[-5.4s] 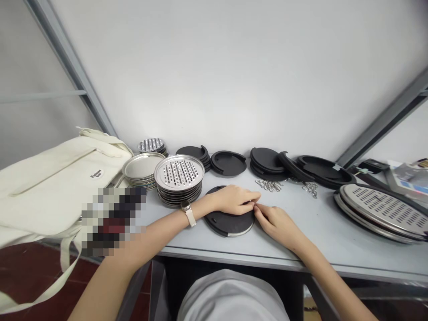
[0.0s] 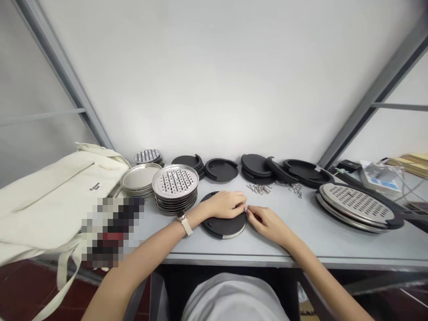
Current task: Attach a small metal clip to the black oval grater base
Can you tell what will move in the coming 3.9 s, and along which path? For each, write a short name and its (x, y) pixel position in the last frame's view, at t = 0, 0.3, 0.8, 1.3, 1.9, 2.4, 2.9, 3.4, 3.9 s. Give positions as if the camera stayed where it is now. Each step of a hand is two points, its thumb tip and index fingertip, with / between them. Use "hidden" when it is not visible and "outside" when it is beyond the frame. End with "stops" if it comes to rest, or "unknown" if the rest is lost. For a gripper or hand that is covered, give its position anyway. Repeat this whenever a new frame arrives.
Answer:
left hand: (245, 207)/(240, 208) (244, 216)/(245, 207) stops

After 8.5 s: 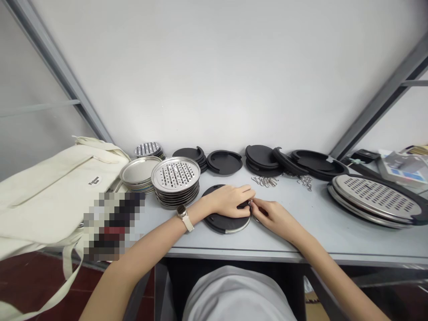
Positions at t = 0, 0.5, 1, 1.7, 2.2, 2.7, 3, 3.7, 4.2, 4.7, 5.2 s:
small metal clip: (250, 203) (249, 202) (248, 202) (250, 203) (249, 202) (250, 202) (249, 201) (248, 200) (250, 202) (244, 197) (251, 196)
left hand: (249, 208)/(248, 203) (249, 208)/(248, 202) (249, 208)/(248, 202) (249, 209)/(249, 201) (249, 209)/(249, 202) (249, 209)/(248, 202) (249, 208)/(255, 194) (249, 208)/(255, 193) (250, 208)/(254, 193) (248, 204)/(240, 199) (248, 199)/(241, 195)
right hand: (252, 206)/(256, 216) (252, 206)/(252, 214) (251, 203)/(249, 210) (252, 204)/(254, 215) (252, 204)/(251, 213) (252, 204)/(251, 213) (251, 202)/(254, 214) (249, 202)/(254, 214) (250, 202)/(259, 215) (246, 196)/(257, 208) (244, 188)/(254, 203)

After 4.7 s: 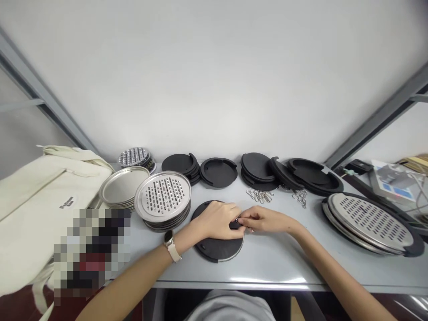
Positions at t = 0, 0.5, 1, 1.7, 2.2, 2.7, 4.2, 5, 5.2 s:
small metal clip: (238, 221) (245, 220) (241, 217) (241, 218) (242, 219) (243, 221) (242, 223) (238, 205) (239, 206)
left hand: (242, 230)/(234, 222) (242, 223)/(235, 216) (237, 210)/(233, 215) (236, 210)/(232, 215) (235, 211)/(232, 216) (235, 210)/(231, 215) (236, 229)/(230, 218) (236, 212)/(231, 211) (236, 212)/(231, 211)
right hand: (240, 222)/(252, 234) (239, 213)/(248, 228) (242, 215)/(250, 227) (242, 217)/(250, 234) (242, 216)/(248, 222) (241, 217)/(250, 226) (244, 220)/(253, 229) (242, 206)/(248, 214) (242, 207)/(248, 216)

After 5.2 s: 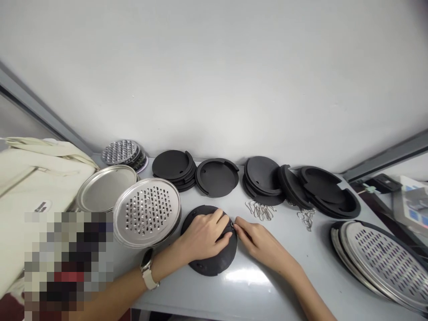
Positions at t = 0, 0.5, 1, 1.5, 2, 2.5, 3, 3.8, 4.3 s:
left hand: (230, 232)/(224, 229) (230, 233)/(233, 224) (229, 233)/(235, 223) stops
right hand: (237, 226)/(242, 237) (237, 227)/(241, 238) (237, 228)/(240, 239) (238, 228)/(240, 239) (238, 228)/(241, 238) (238, 227)/(242, 238) (237, 226)/(234, 232) (239, 228)/(244, 240) (239, 231)/(242, 240)

